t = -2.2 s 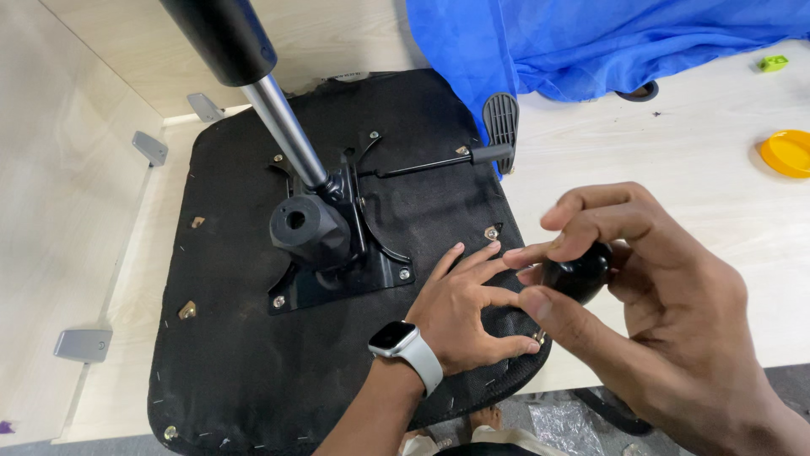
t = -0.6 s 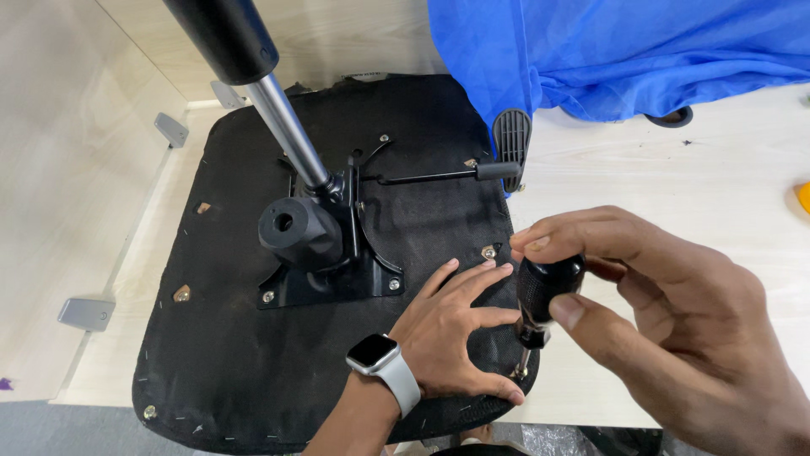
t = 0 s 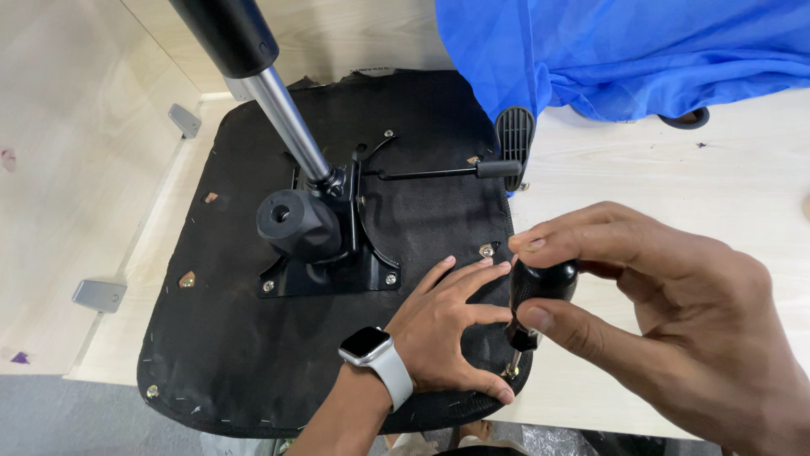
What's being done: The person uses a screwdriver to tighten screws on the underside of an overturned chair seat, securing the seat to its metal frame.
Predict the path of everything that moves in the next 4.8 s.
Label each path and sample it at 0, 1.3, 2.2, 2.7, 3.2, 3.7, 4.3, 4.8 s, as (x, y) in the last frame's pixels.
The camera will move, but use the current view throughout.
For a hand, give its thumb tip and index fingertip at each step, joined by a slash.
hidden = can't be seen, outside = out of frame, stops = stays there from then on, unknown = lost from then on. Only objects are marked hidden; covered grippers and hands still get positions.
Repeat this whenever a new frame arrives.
black-handled screwdriver: (537, 294) (529, 285) (519, 294) (528, 297) (514, 295) (523, 290) (509, 295) (509, 295)
left hand: (508, 410)/(507, 325) (504, 407)/(513, 327) (506, 403)/(508, 327) (498, 393)/(506, 359) (492, 389)/(497, 367) stops
right hand: (544, 322)/(533, 263) (551, 300)/(533, 246) (556, 311)/(517, 255) (526, 326)/(521, 276) (530, 312)/(511, 269) (513, 314)/(511, 270) (530, 307)/(509, 253) (503, 325)/(502, 263)

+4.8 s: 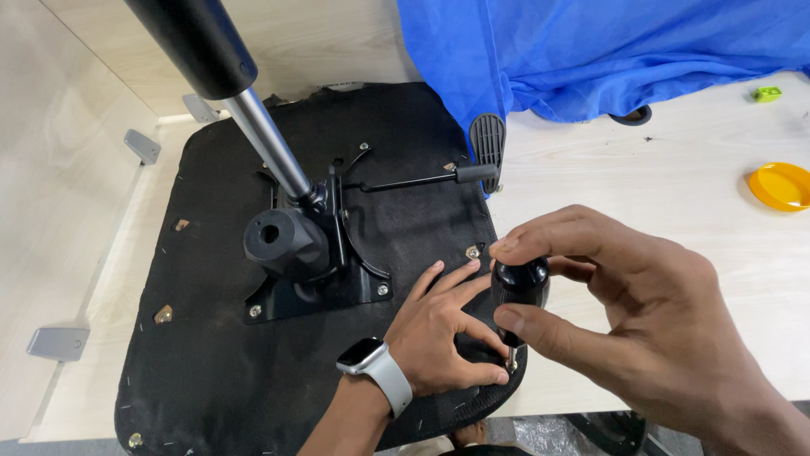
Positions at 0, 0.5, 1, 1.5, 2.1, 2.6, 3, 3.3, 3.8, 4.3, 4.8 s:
right hand: (516, 322)/(509, 261) (525, 320)/(508, 268) (521, 311)/(501, 255) (505, 328)/(498, 267) (528, 304)/(519, 250) (513, 317)/(509, 262) (526, 303)/(506, 249) (512, 307)/(505, 258) (529, 300)/(512, 246) (509, 310)/(505, 260) (535, 315)/(517, 268)

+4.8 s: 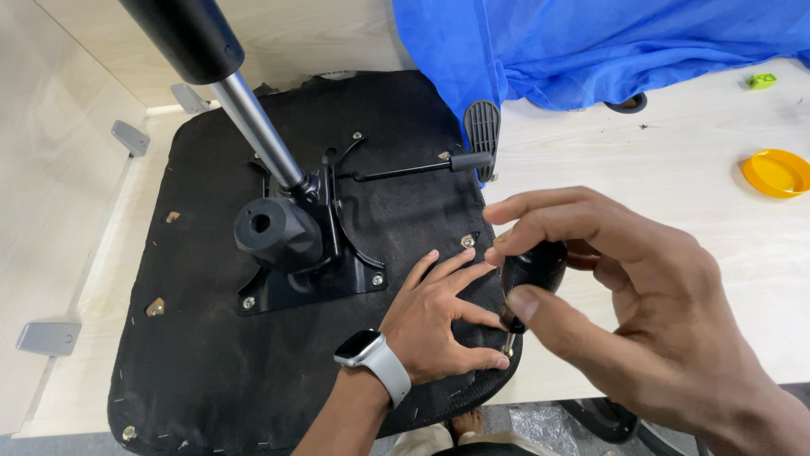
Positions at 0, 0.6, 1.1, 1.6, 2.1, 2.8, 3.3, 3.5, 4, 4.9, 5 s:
right hand: (530, 301)/(512, 253) (512, 307)/(500, 234) (504, 326)/(504, 256) (509, 307)/(492, 240) (492, 311)/(494, 251) (497, 324)/(500, 258) (502, 306)/(493, 218) (520, 301)/(498, 243) (511, 306)/(504, 247) (513, 314)/(504, 252) (515, 310)/(501, 243)

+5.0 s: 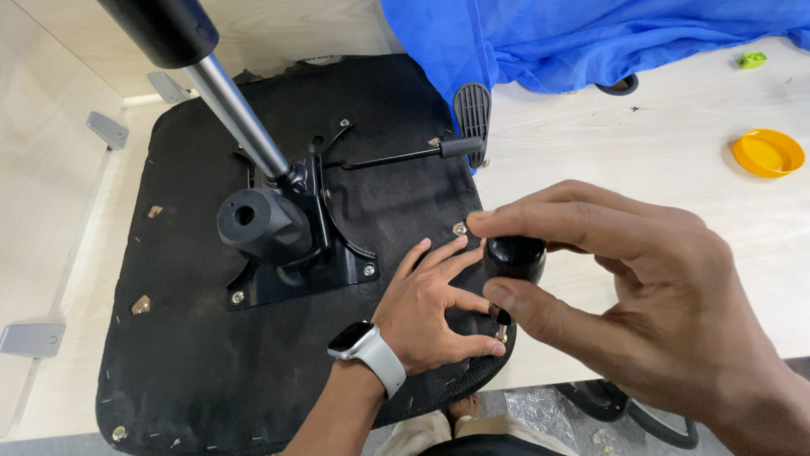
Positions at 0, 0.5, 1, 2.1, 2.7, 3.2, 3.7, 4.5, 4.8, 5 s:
right hand: (504, 296)/(487, 228) (489, 310)/(491, 241) (507, 281)/(491, 216) (501, 296)/(480, 228) (491, 293)/(490, 240) (497, 303)/(480, 237) (529, 285)/(508, 238) (516, 284)/(493, 220) (494, 285)/(496, 234) (495, 302)/(489, 247)

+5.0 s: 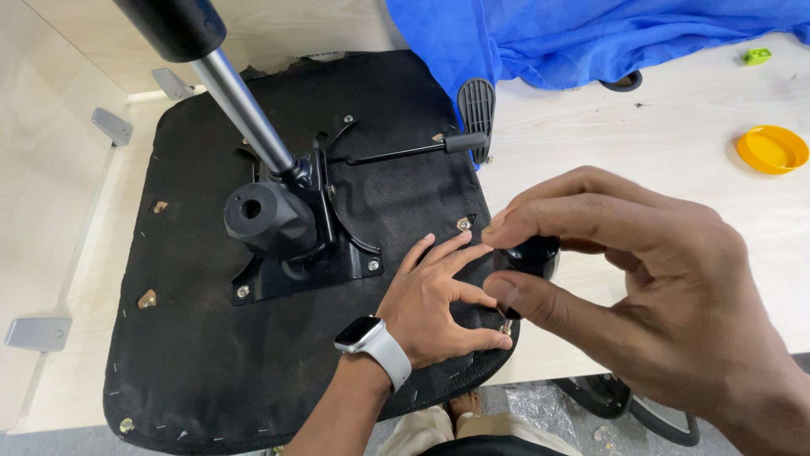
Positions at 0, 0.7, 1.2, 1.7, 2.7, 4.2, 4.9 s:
black-handled screwdriver: (524, 265) (517, 263) (537, 272) (520, 266) (533, 267) (519, 272) (533, 279)
right hand: (503, 294)/(497, 239) (530, 279)/(511, 232) (505, 305)/(514, 251) (524, 285)/(509, 230) (546, 284)/(530, 218) (512, 296)/(504, 255) (515, 298)/(508, 257)

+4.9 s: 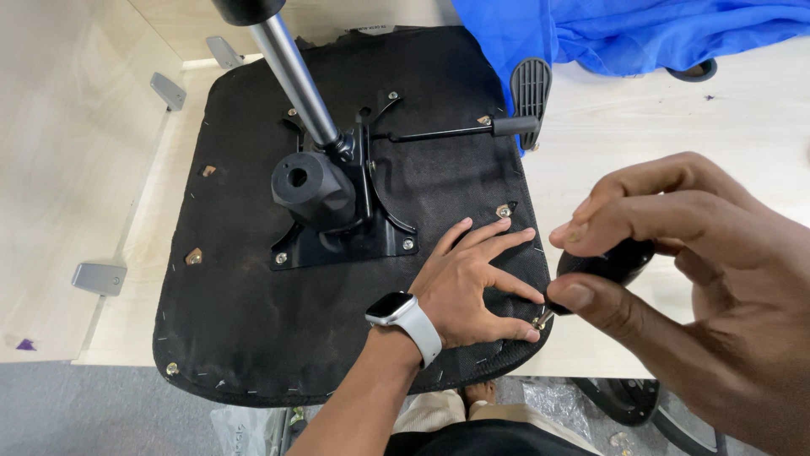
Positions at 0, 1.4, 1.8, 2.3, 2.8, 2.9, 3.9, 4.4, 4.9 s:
right hand: (570, 285)/(567, 242) (603, 275)/(592, 210) (574, 301)/(572, 239) (602, 284)/(586, 216) (578, 297)/(578, 252) (583, 294)/(580, 245) (592, 285)/(591, 227) (577, 301)/(583, 237) (593, 291)/(596, 203)

